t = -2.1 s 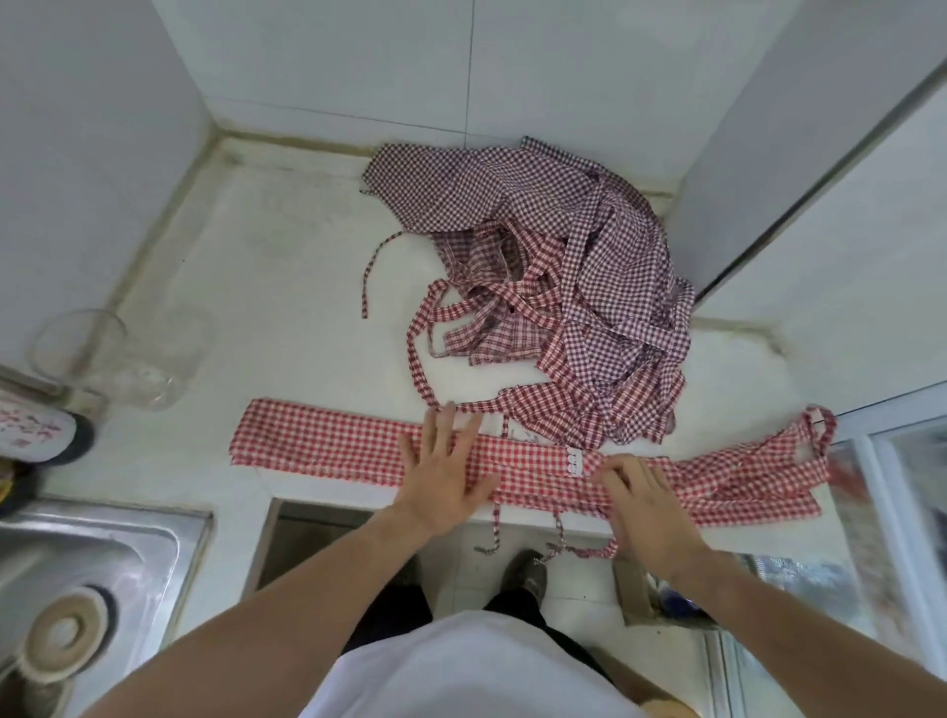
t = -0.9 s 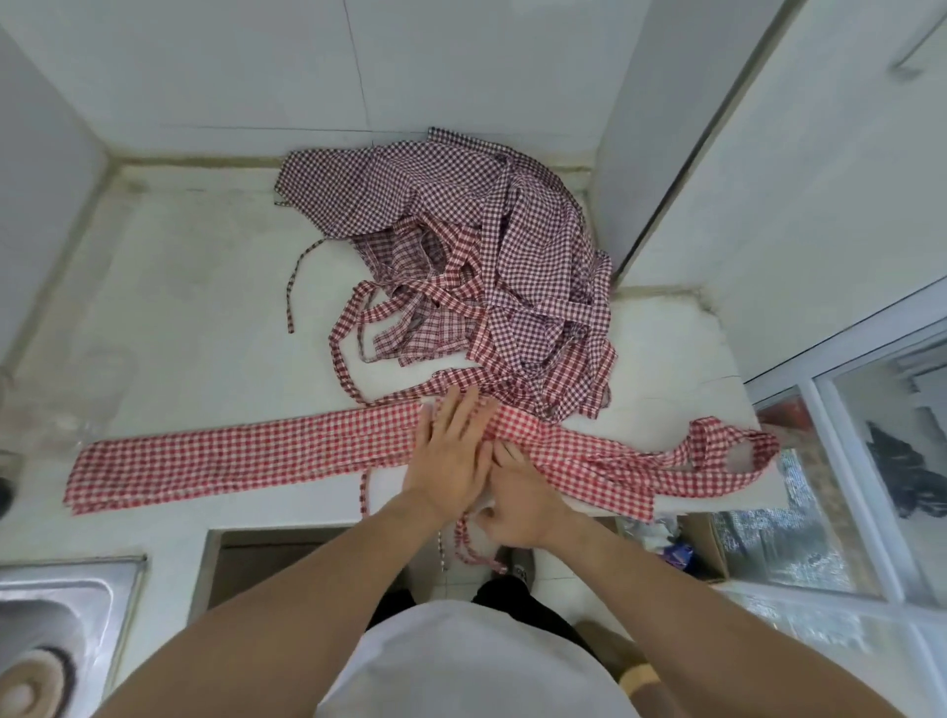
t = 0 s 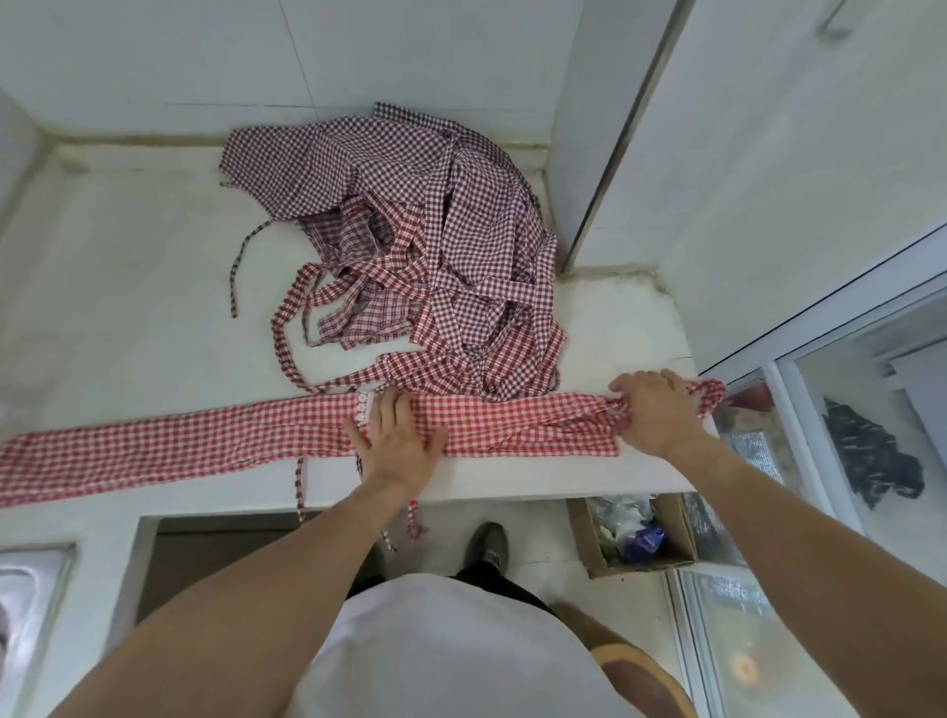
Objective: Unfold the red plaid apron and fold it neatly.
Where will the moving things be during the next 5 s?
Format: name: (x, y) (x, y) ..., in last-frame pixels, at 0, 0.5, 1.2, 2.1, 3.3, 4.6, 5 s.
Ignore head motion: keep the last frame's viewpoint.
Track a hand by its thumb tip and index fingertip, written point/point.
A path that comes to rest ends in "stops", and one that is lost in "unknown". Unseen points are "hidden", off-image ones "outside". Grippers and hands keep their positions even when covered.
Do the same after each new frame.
red plaid apron with lace trim: (352, 420) (363, 424) (374, 421) (382, 416) (384, 413) (365, 416) (372, 415)
right hand: (622, 416)/(614, 393) (734, 405)/(732, 401) (747, 395)/(747, 372) (783, 428)/(743, 405) (776, 373)/(760, 356) (772, 423)/(770, 417) (525, 436)/(518, 402)

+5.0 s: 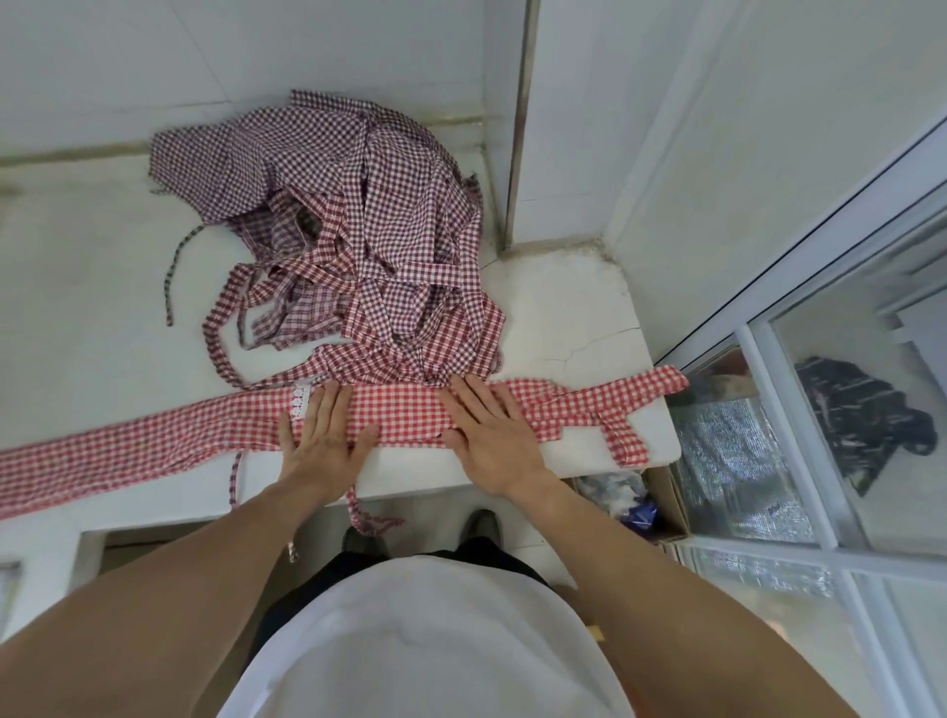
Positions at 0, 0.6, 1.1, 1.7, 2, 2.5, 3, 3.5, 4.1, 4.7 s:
red plaid apron with lace trim: (296, 415) (297, 416) (325, 427) (265, 422) (256, 422) (284, 414) (294, 412) (299, 405) (275, 407) (256, 417)
left hand: (372, 422)/(343, 382) (361, 416)/(346, 386) (221, 438)/(199, 410) (255, 419)/(233, 381) (478, 439)/(492, 403) (575, 449)/(568, 403) (585, 406)/(565, 398) (592, 406)/(575, 394) (507, 362)/(518, 390) (451, 375)/(447, 388)
right hand: (454, 424)/(453, 389) (566, 402)/(570, 364) (449, 393)/(454, 350) (409, 435)/(426, 401) (519, 441)/(528, 405) (603, 427)/(609, 445) (606, 407)/(655, 395) (601, 394)/(613, 388) (482, 417)/(491, 377) (470, 417)/(478, 405)

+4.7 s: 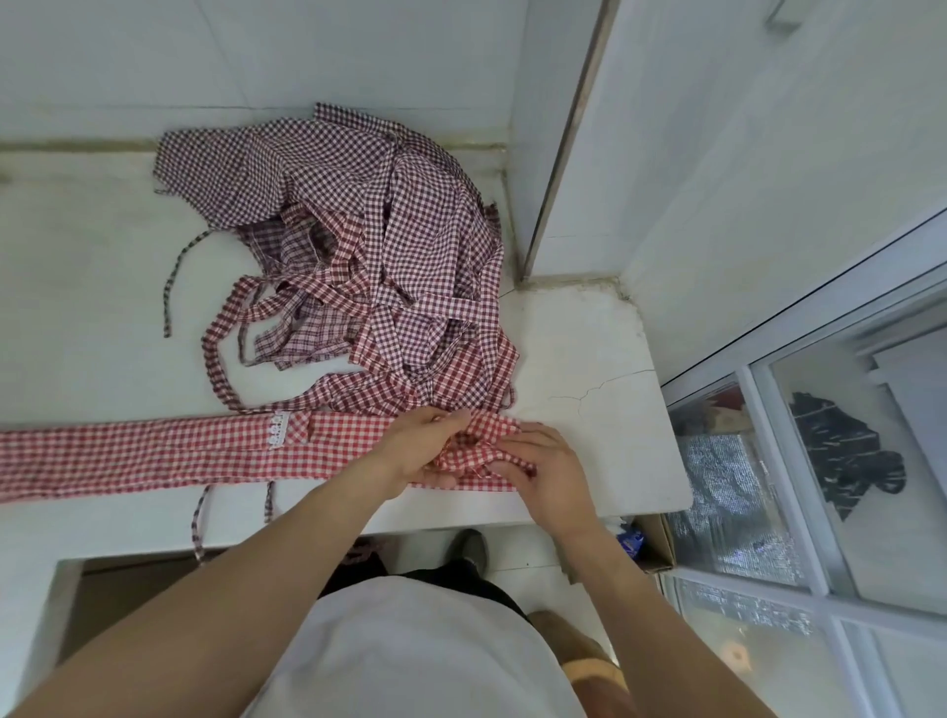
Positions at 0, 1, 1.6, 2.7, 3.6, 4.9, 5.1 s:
red plaid apron with lace trim: (266, 449) (268, 449) (272, 448) (269, 446) (283, 449) (154, 476) (161, 476)
left hand: (472, 413)/(464, 425) (488, 475)/(470, 434) (498, 448)/(467, 462) (442, 431)/(413, 456) (447, 465)/(460, 445) (343, 441)/(331, 437) (324, 435)/(296, 423)
right hand: (488, 458)/(494, 443) (488, 446)/(506, 433) (503, 447)/(509, 430) (481, 429)/(501, 432) (507, 432)/(507, 433) (395, 445)/(403, 435) (391, 451)/(426, 451)

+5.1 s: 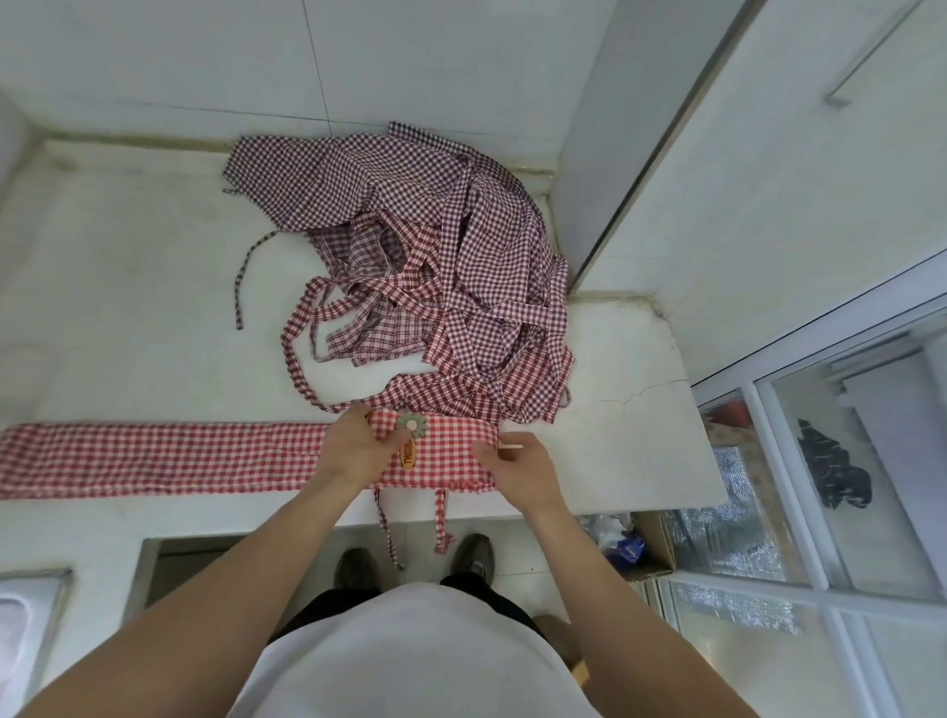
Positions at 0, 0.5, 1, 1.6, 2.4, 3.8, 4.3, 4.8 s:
red plaid apron with lace trim: (259, 457) (263, 456) (253, 456) (264, 454) (286, 436) (293, 437) (291, 433) (339, 487)
left hand: (408, 425)/(374, 414) (395, 422)/(382, 418) (410, 418)/(406, 417) (395, 429)/(375, 432) (407, 427)/(398, 438) (413, 406)/(406, 421) (392, 443)/(385, 408) (408, 445)/(406, 408)
right hand: (469, 442)/(492, 444) (484, 447)/(488, 453) (454, 439)/(462, 414) (455, 440)/(481, 448) (479, 438)/(506, 467) (455, 448)/(446, 429) (425, 449)/(443, 446) (453, 423)/(460, 421)

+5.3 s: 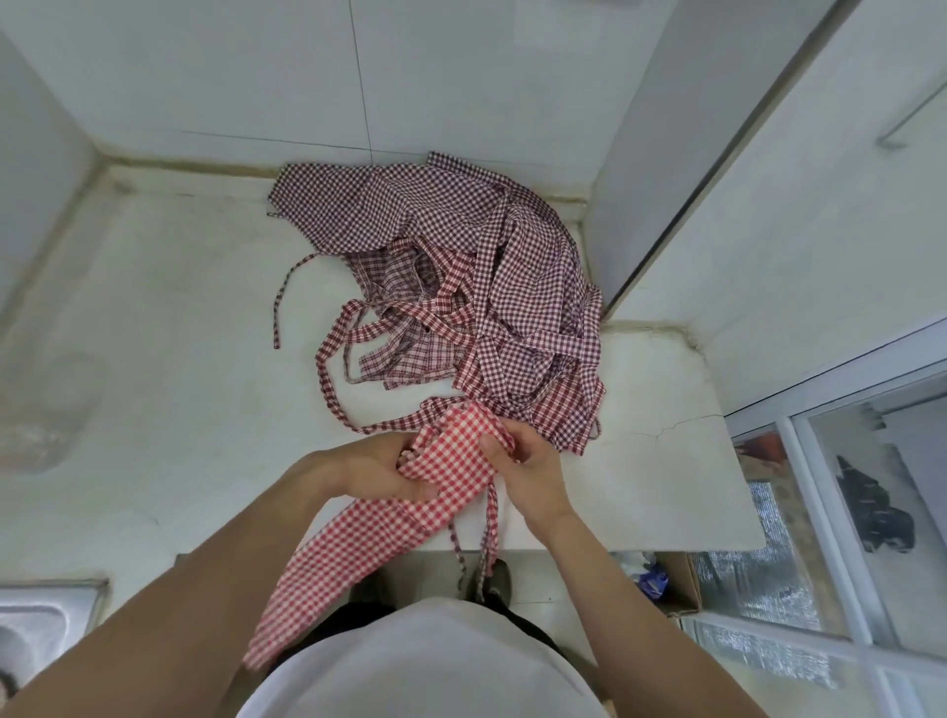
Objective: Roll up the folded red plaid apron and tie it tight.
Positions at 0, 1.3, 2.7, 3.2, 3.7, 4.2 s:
red plaid apron with lace trim: (397, 515) (444, 421) (472, 356) (450, 373) (428, 345) (442, 341)
left hand: (446, 493)/(446, 445) (442, 370)/(463, 364) (458, 399)/(479, 372) (456, 361)/(463, 361) (415, 333)/(447, 337) (426, 332)/(463, 341)
right hand: (477, 435)/(486, 416) (498, 383)/(456, 356) (503, 354)/(500, 344) (518, 361)/(500, 349) (495, 358)/(494, 351) (480, 363)/(485, 376)

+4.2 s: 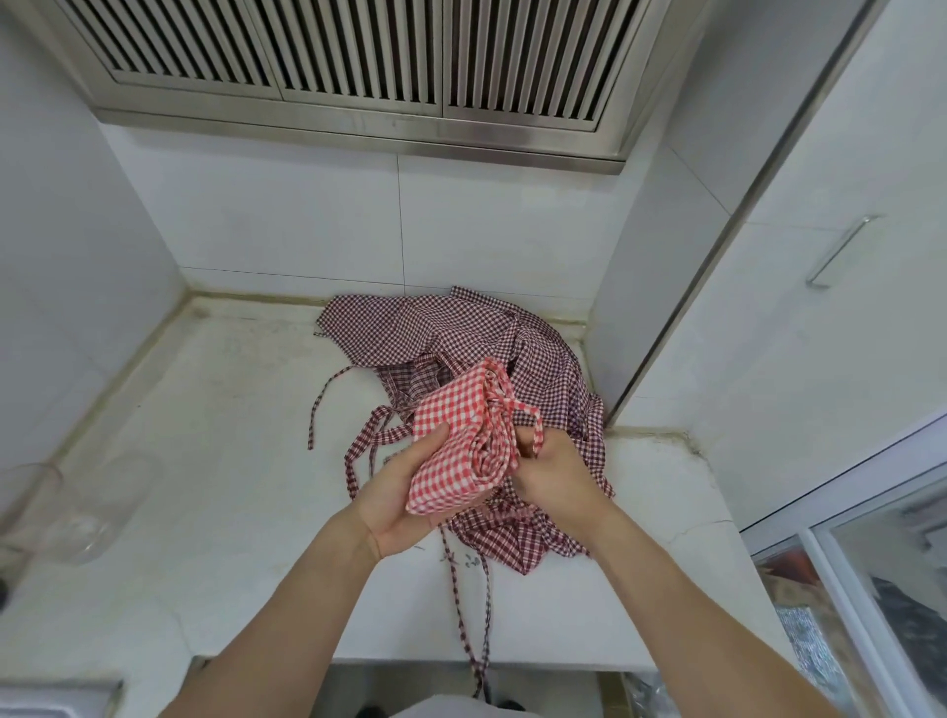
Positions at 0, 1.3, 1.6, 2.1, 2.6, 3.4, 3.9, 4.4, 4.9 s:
red plaid apron with lace trim: (463, 440) (399, 572) (406, 560) (408, 563) (418, 586) (408, 585) stops
left hand: (450, 431)/(480, 440) (402, 560)/(401, 516) (408, 551)/(410, 508) (406, 555)/(408, 512) (401, 534)/(405, 502) (407, 516)/(432, 502) (394, 536)/(394, 524) (402, 551)/(399, 533) (397, 552)/(403, 567)
right hand: (495, 459)/(499, 469) (448, 492)/(459, 523) (522, 416)/(513, 422) (436, 489)/(427, 502) (417, 525)/(406, 537) (405, 529)/(395, 531) (417, 522)/(415, 536) (408, 538)/(407, 555) (415, 553)/(408, 553)

